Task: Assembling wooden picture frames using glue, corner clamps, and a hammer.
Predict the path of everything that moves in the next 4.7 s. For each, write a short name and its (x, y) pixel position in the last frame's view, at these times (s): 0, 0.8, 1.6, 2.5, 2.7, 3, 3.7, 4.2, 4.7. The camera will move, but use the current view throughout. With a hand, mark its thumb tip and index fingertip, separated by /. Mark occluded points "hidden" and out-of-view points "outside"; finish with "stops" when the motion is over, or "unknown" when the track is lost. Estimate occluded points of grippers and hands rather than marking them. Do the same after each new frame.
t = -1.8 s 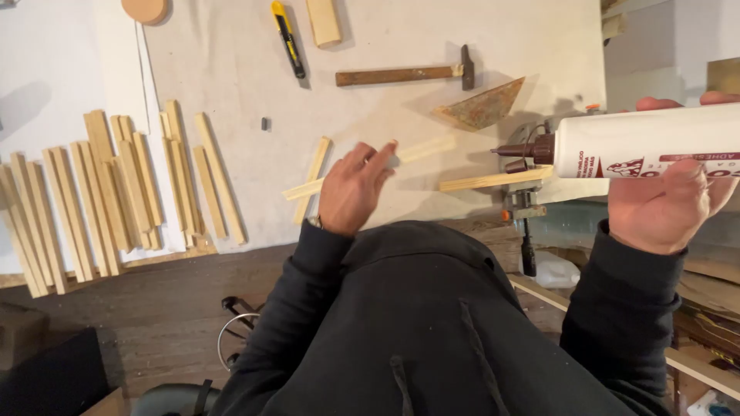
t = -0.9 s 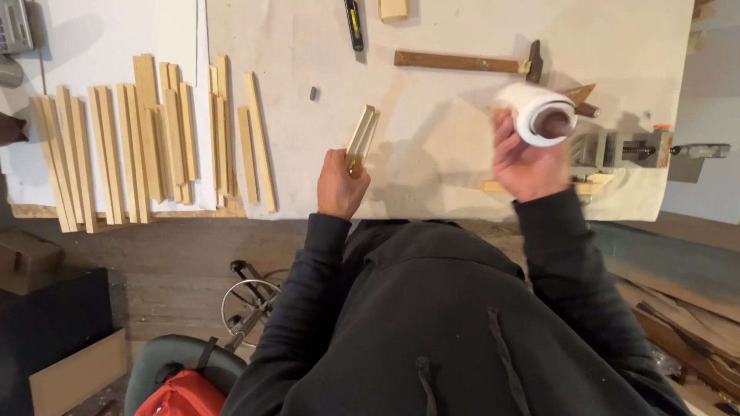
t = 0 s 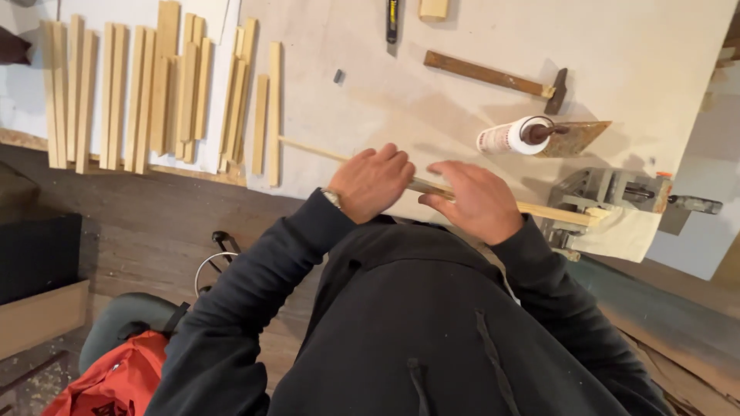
long mitered wooden strip: (364, 166) (383, 142) (380, 126) (403, 159) (404, 175) (403, 195) (397, 205) stops
short mitered wooden strip: (425, 187) (444, 125) (472, 138) (420, 141) (432, 149) (376, 160) (414, 163) stops
left hand: (396, 186)/(397, 177) (404, 189)/(419, 173) (374, 169)/(397, 145) (419, 166)/(424, 141) (421, 186)/(430, 181) (400, 163)/(409, 155) (423, 173)/(424, 176) stops
right hand: (424, 200)/(434, 169) (461, 174)/(449, 162) (461, 171)/(454, 161) (422, 178)/(435, 161) (430, 154)/(427, 143) (444, 146)/(442, 143) (440, 149)/(436, 149) stops

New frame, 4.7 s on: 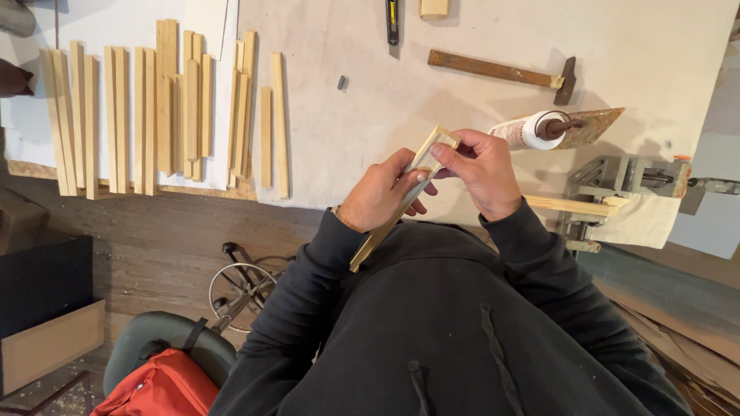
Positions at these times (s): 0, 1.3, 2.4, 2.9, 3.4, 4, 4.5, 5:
white glue bottle with brown nozzle: (531, 132) (531, 132) (531, 132) (529, 116) (671, 105) (583, 133) (563, 163) (564, 167)
long mitered wooden strip: (401, 206) (350, 155) (426, 159) (442, 178) (446, 170) (441, 186) (442, 191) (444, 195)
short mitered wooden strip: (417, 158) (443, 139) (418, 151) (434, 172) (435, 159) (428, 171) (432, 174) (435, 177)
left hand: (424, 170)/(423, 175) (414, 141)/(413, 133) (418, 175)/(405, 159) (436, 197)/(422, 184) (434, 194)/(419, 174) (431, 217)/(423, 189) (432, 223)/(423, 197) (434, 227)/(424, 200)
right hand: (438, 148)/(433, 148) (353, 222)/(328, 190) (555, 132)/(496, 139) (550, 115)/(510, 109) (714, 125)/outside (600, 136)/(648, 37) (587, 169)/(616, 60) (577, 167)/(610, 67)

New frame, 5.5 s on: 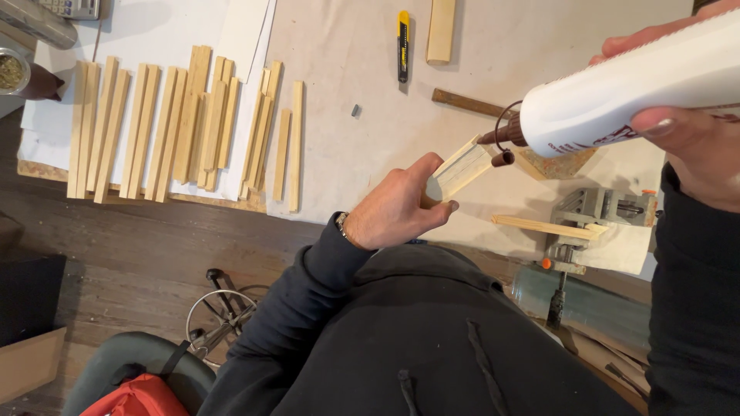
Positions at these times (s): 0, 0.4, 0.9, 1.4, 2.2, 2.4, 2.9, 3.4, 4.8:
white glue bottle with brown nozzle: (629, 92) (627, 96) (625, 99) (629, 116) (626, 125) (625, 132) (621, 133) (618, 131) (366, 15)
long mitered wooden strip: (464, 177) (463, 178) (463, 179) (462, 181) (460, 190) (463, 193) (453, 187) (449, 185) (327, 202)
short mitered wooden strip: (456, 158) (455, 159) (454, 161) (453, 162) (453, 171) (454, 175) (444, 169) (439, 167) (309, 189)
left hand: (453, 208)/(443, 182) (453, 209)/(443, 184) (451, 210)/(441, 186) (449, 211)/(437, 187) (447, 216)/(437, 190) (449, 221)/(439, 199) (441, 216)/(429, 191) (439, 213)/(427, 189) (327, 217)/(309, 203)
right hand: (624, 124)/(637, 56) (618, 130)/(618, 62) (606, 130)/(609, 66) (615, 147)/(611, 85) (618, 158)/(611, 101) (614, 164)/(611, 101) (634, 165)/(612, 105) (613, 166)/(605, 101) (382, 3)/(350, 4)

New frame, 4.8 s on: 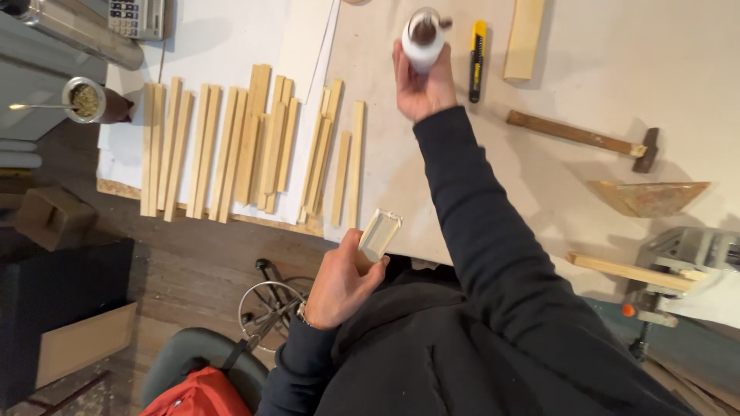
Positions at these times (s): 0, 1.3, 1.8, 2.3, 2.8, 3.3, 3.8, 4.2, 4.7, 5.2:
white glue bottle with brown nozzle: (423, 42) (351, 7) stops
long mitered wooden strip: (384, 238) (551, 241) outside (688, 155) (673, 149) (683, 140) stops
short mitered wooden strip: (369, 232) (448, 170) (527, 190) (575, 190) (598, 165) outside outside outside hidden hidden
pale wooden spacer strip: (615, 272) (615, 272) (615, 272) (615, 272) (615, 272) (615, 272) (615, 272) (615, 272) (652, 212) (603, 218)
left hand: (386, 260)/(369, 246) (449, 162)/(451, 162) (526, 176)/(520, 183) (570, 185)/(559, 191) (590, 169)/(577, 175) outside outside outside (637, 221)/(663, 196) (601, 227)/(622, 199)
right hand: (442, 34)/(409, 36) (661, 273)/(651, 275) outside (698, 209)/(699, 209) (693, 195)/(709, 202) (713, 250)/(721, 260) (653, 289)/(655, 298) (649, 278)/(649, 286) (654, 262)/(653, 267) (686, 267)/(704, 268)

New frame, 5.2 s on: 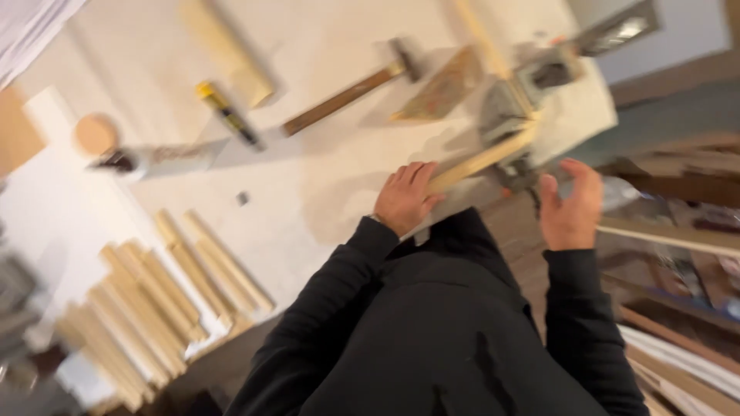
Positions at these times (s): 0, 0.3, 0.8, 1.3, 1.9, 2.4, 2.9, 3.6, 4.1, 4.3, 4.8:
long mitered wooden strip: (494, 55) (494, 55) (494, 55) (494, 55) (494, 55) (494, 55) (494, 55) (494, 55) (494, 55) (473, 51) (479, 49)
short mitered wooden strip: (225, 277) (225, 277) (212, 297) (215, 274) (423, 191) (498, 209) (482, 197) (494, 161) (477, 168) stops
pale wooden spacer strip: (476, 162) (476, 178) stops
stained triangular wooden block: (443, 89) (443, 89) (443, 89) (443, 89) (443, 89) (443, 89) (443, 89) (443, 89) (445, 100) (465, 117) (484, 112)
left hand: (440, 199)/(434, 165) (297, 238)/(290, 232) (222, 330)/(208, 328) (233, 297)/(222, 297) (404, 213)/(401, 203) (479, 231)/(491, 222) (491, 169)/(496, 159) (481, 150)/(478, 130) (441, 99)/(448, 75) (461, 119)/(465, 84) (484, 116)/(489, 66)
right hand: (545, 179)/(564, 168) (433, 237)/(437, 231) (370, 276)/(375, 266) (385, 272)/(390, 268) (450, 250)/(451, 241) (527, 188)/(524, 165) (511, 194)/(494, 188) (560, 195)/(552, 198) (516, 57)/(523, 38) (484, 51)/(487, 28) (488, 43)/(482, 19)

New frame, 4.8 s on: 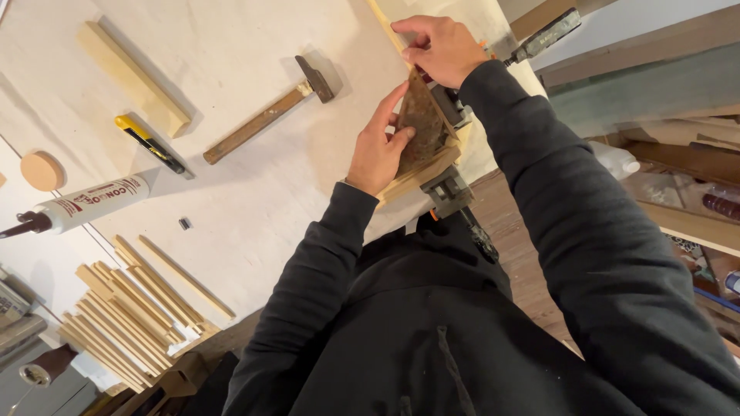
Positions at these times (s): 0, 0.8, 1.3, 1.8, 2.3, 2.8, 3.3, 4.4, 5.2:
long mitered wooden strip: (406, 55) (409, 66) (432, 81) stops
short mitered wooden strip: (413, 180) (413, 180) (407, 187) (405, 191) (429, 178) (486, 172) stops
pale wooden spacer strip: (410, 173) (410, 173) (402, 180) (399, 185) (423, 173) (481, 165) stops
stained triangular wooden block: (421, 121) (421, 129) (415, 148) (421, 141) (435, 128) (440, 121) (444, 117) (447, 124) (453, 154)
left hand: (410, 134)/(405, 82) (402, 151)/(387, 126) (368, 215)/(381, 187) (372, 223)/(373, 186) (384, 220)/(371, 188) (448, 155)/(409, 111) (466, 143)/(420, 94) (470, 156)/(426, 109) (474, 107)/(455, 65)
right hand: (408, 52)/(398, 27) (409, 59)/(404, 39) (429, 165)/(401, 138) (433, 165)/(405, 131) (514, 178)/(519, 161) (492, 246)/(515, 225) (492, 247)/(508, 243) (474, 241)/(489, 238) (640, 140)/(624, 150)

